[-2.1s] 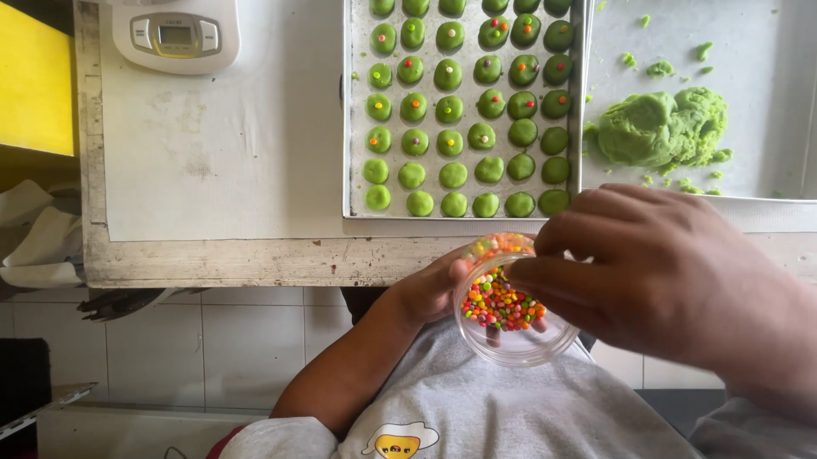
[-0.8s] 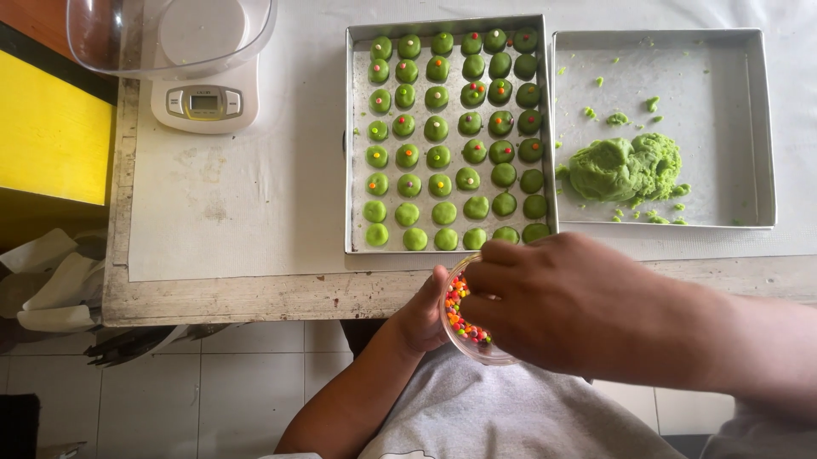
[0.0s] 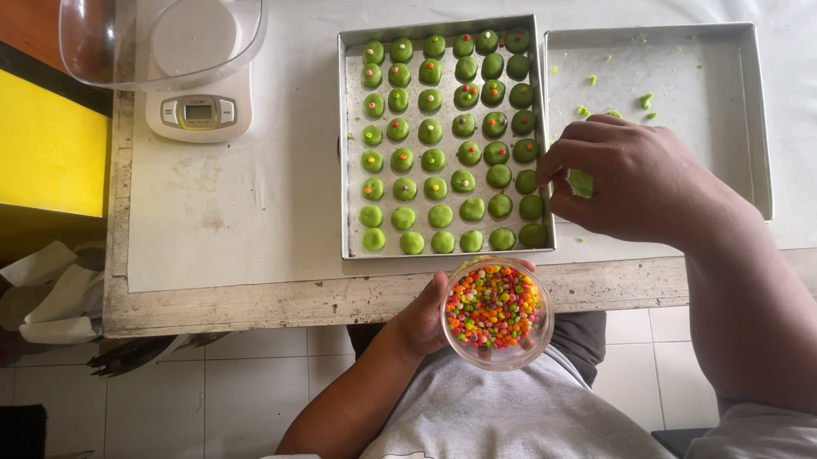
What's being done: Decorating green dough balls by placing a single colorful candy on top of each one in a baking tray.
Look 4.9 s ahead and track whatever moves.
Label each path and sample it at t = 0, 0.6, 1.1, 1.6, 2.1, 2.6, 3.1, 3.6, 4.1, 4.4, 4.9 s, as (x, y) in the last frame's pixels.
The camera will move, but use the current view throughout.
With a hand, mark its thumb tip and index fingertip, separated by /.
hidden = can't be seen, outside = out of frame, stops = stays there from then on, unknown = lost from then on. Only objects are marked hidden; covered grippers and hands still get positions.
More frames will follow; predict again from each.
left hand: (436, 277)/(534, 271) (436, 279)/(534, 276) (438, 282)/(519, 273) (434, 290)/(526, 277) (435, 290)/(529, 278) (439, 291)/(532, 281) (442, 289)/(533, 281) (449, 282)/(519, 301) (446, 272)/(510, 282) (444, 271)/(512, 283) (441, 268)/(521, 279)
right hand: (556, 186)/(547, 185) (541, 180)/(536, 176) (509, 170)/(509, 160) (500, 177)/(504, 173) (515, 169)/(512, 163) (529, 177)/(532, 171) (530, 181)/(534, 177) (499, 327)/(494, 332) (484, 323)/(492, 326) (479, 332)/(489, 326) (486, 321)/(483, 316)

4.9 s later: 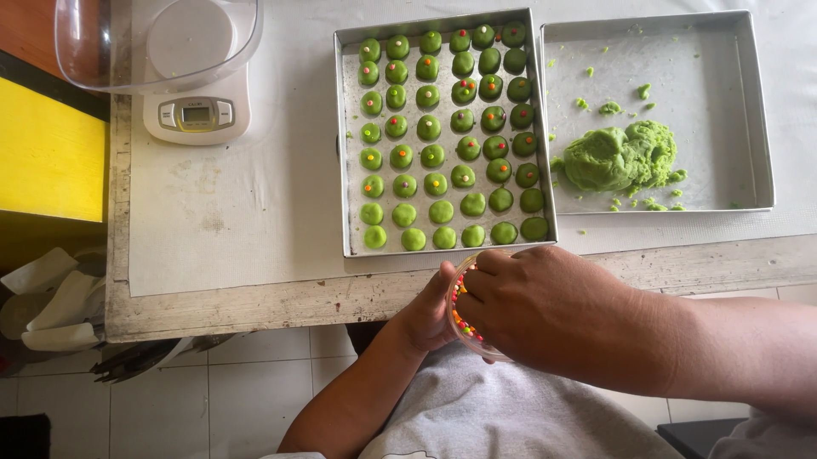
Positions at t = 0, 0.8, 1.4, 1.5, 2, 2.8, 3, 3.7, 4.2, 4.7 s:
clear plastic cup of colorful candies: (500, 307) (505, 319) (512, 351) (520, 360) (529, 368) (529, 362) (526, 362) (525, 356) (526, 345) (525, 340)
left hand: (444, 263)/(524, 273) (443, 284)/(534, 276) (457, 312)/(534, 320) (466, 321)/(541, 318) (478, 332)/(549, 330) (487, 319)/(549, 320) (481, 324)/(550, 327) (480, 310)/(542, 316) (468, 307)/(554, 309) (470, 296)/(542, 323)
right hand: (490, 315)/(487, 309) (543, 211)/(536, 205) (533, 215)/(521, 205) (538, 215)/(527, 208) (537, 220)/(528, 217) (509, 201)/(510, 192) (507, 203)/(509, 193) (514, 202)/(515, 196) (533, 343)/(532, 345) (508, 364)/(518, 344)

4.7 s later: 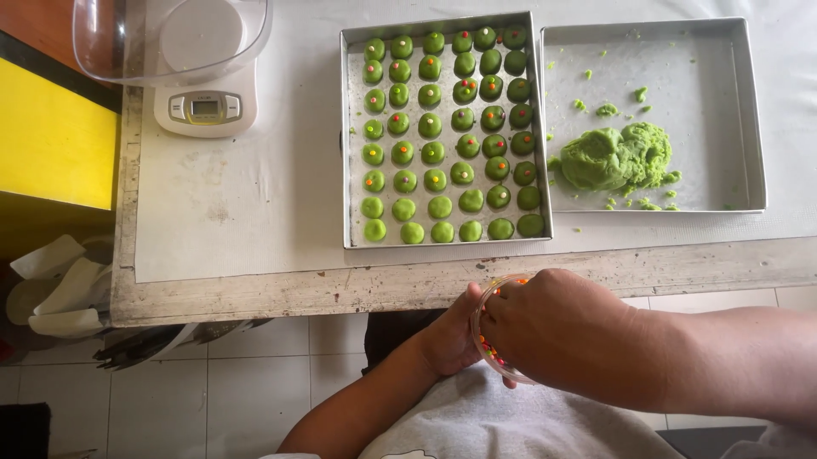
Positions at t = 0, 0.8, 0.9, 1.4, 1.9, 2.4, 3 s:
left hand: (471, 286)/(541, 314) (462, 281)/(533, 297) (461, 282)/(542, 308) (458, 296)/(540, 313) (454, 295)/(537, 308) stops
right hand: (507, 353)/(516, 334) (520, 320)/(512, 325) (513, 321)/(518, 327) (532, 175)/(536, 181) (531, 180)/(529, 179) (528, 195)/(515, 189) (527, 200)/(517, 189)

